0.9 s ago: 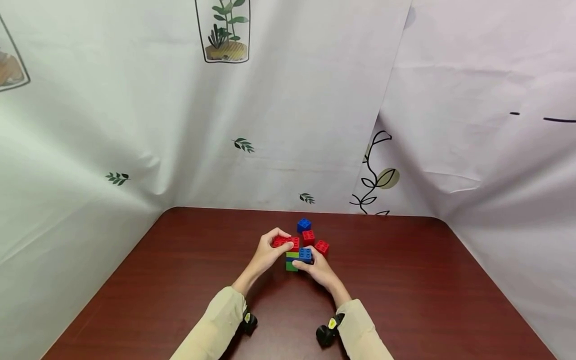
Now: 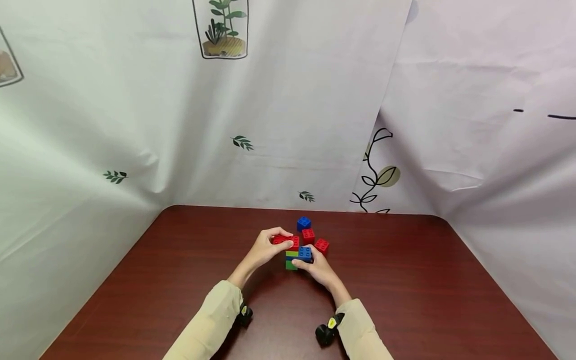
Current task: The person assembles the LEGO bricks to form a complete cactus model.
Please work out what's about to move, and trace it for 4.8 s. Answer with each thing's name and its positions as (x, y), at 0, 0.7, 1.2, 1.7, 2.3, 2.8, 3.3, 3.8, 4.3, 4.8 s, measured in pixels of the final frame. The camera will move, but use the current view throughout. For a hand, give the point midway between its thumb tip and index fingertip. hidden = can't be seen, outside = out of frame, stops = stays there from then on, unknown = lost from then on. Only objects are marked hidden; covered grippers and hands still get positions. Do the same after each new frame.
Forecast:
left hand: (288, 242) (289, 242) (288, 244) (287, 245) (287, 244) (287, 243) (288, 242) (288, 242) (281, 239) (274, 234)

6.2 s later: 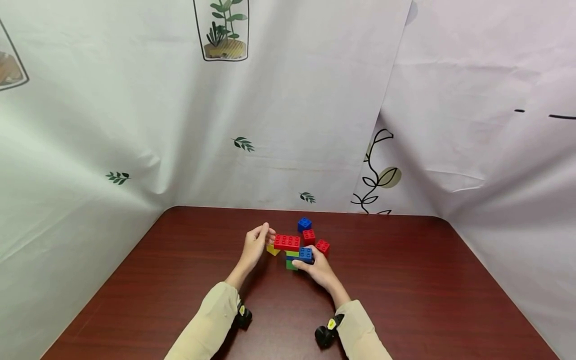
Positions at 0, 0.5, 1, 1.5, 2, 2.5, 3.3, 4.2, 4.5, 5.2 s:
yellow LEGO brick: (273, 249) (273, 249) (271, 244) (271, 244) (265, 243) (261, 237) (257, 234) (261, 233) (262, 232) (270, 233)
left hand: (267, 231) (265, 232) (270, 245) (268, 245) (262, 243) (258, 236) (256, 231) (260, 229) (263, 228) (269, 230)

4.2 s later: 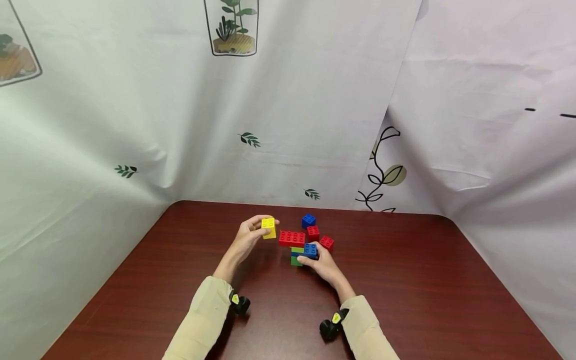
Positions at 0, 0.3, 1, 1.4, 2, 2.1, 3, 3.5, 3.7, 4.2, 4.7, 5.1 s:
yellow LEGO brick: (268, 228) (270, 227) (277, 228) stops
left hand: (266, 225) (268, 224) (275, 226) (277, 227) (280, 230) stops

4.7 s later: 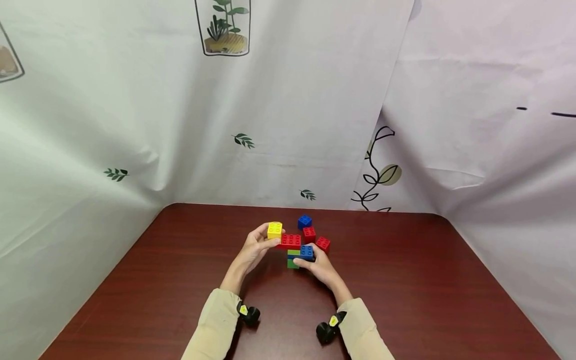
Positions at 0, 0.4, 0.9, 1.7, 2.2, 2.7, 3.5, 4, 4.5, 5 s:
long red LEGO brick: (289, 242) (289, 242) (280, 241) (270, 240) stops
yellow LEGO brick: (275, 232) (274, 231) (265, 230) (255, 230) stops
small lime green LEGO brick: hidden hidden hidden (288, 240) (288, 240) (290, 240) (297, 237) (301, 238) stops
green and blue LEGO stack: (296, 257) (296, 257) (287, 257) (277, 255) stops
left hand: (275, 234) (274, 234) (266, 233) (256, 233) stops
right hand: (292, 257) (292, 258) (292, 263) (288, 248) (288, 244) (288, 245) (294, 240) stops

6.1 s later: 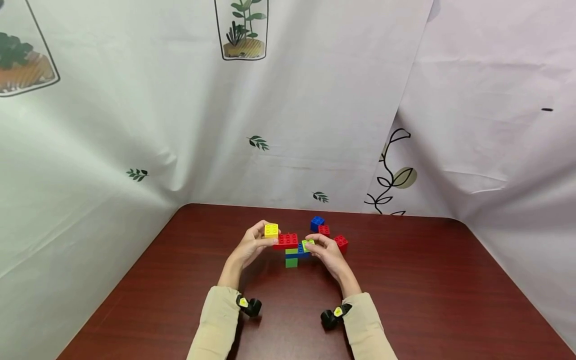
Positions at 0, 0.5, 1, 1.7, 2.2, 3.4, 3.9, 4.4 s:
right hand: (303, 244) (302, 244) (302, 243) (302, 244) (302, 244) (305, 247) (326, 242) (344, 241)

